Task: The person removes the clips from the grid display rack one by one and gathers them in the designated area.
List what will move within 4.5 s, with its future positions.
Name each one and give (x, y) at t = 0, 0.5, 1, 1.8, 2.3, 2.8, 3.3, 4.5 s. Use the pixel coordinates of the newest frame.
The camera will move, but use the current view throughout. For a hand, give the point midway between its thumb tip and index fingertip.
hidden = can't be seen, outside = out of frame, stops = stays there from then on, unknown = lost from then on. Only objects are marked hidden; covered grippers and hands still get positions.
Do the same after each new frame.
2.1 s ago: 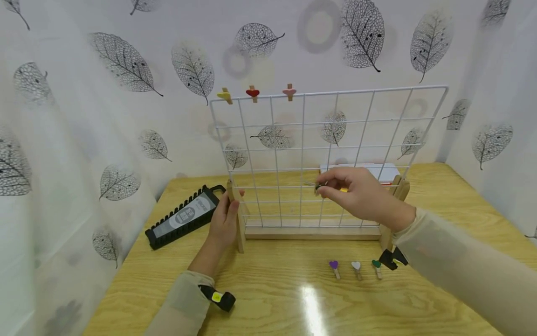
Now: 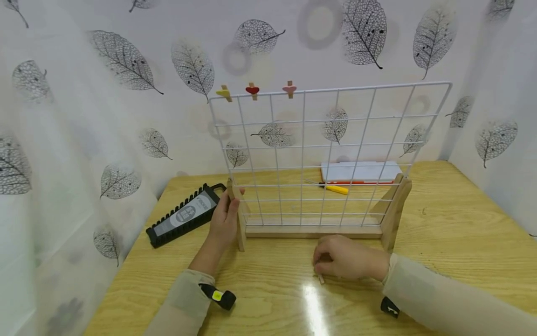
pink heart clip: (289, 90) (289, 90) (289, 90) (289, 90) (289, 90) (291, 97) (291, 98) (293, 173)
right hand: (314, 267) (309, 218) (309, 182) (302, 98) (287, 91) (287, 99) (289, 103) (291, 171)

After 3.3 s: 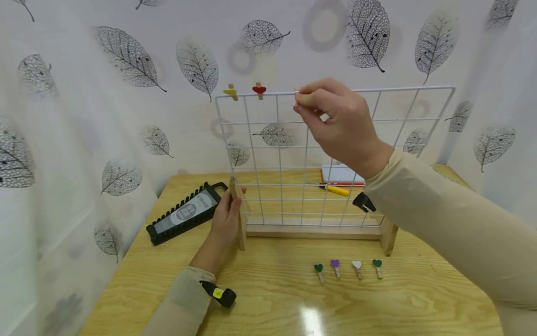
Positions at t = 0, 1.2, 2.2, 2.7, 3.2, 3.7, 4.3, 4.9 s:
pink heart clip: (297, 98) (297, 173) (294, 254) (295, 273) (298, 277) stops
right hand: (295, 103) (295, 171) (293, 254) (293, 273) (294, 276) (287, 236) (286, 179) (271, 117)

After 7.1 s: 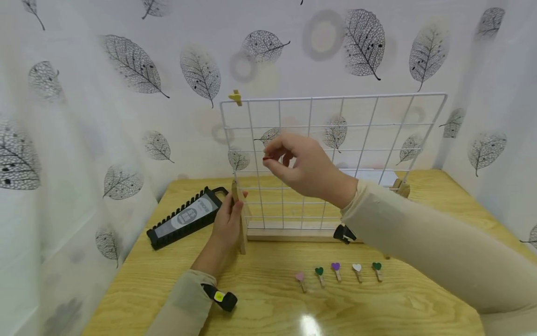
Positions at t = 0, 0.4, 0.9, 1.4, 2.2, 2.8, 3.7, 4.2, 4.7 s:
red heart clip: (266, 160) (269, 195) (272, 253) (278, 283) stops
yellow heart clip: (236, 97) (236, 97) (236, 97) (236, 97) (236, 97) (236, 97) (235, 96) (235, 98) (240, 191)
right hand: (264, 159) (265, 195) (269, 254) (274, 283) (266, 241) (249, 126) (231, 96) (234, 99) (238, 180)

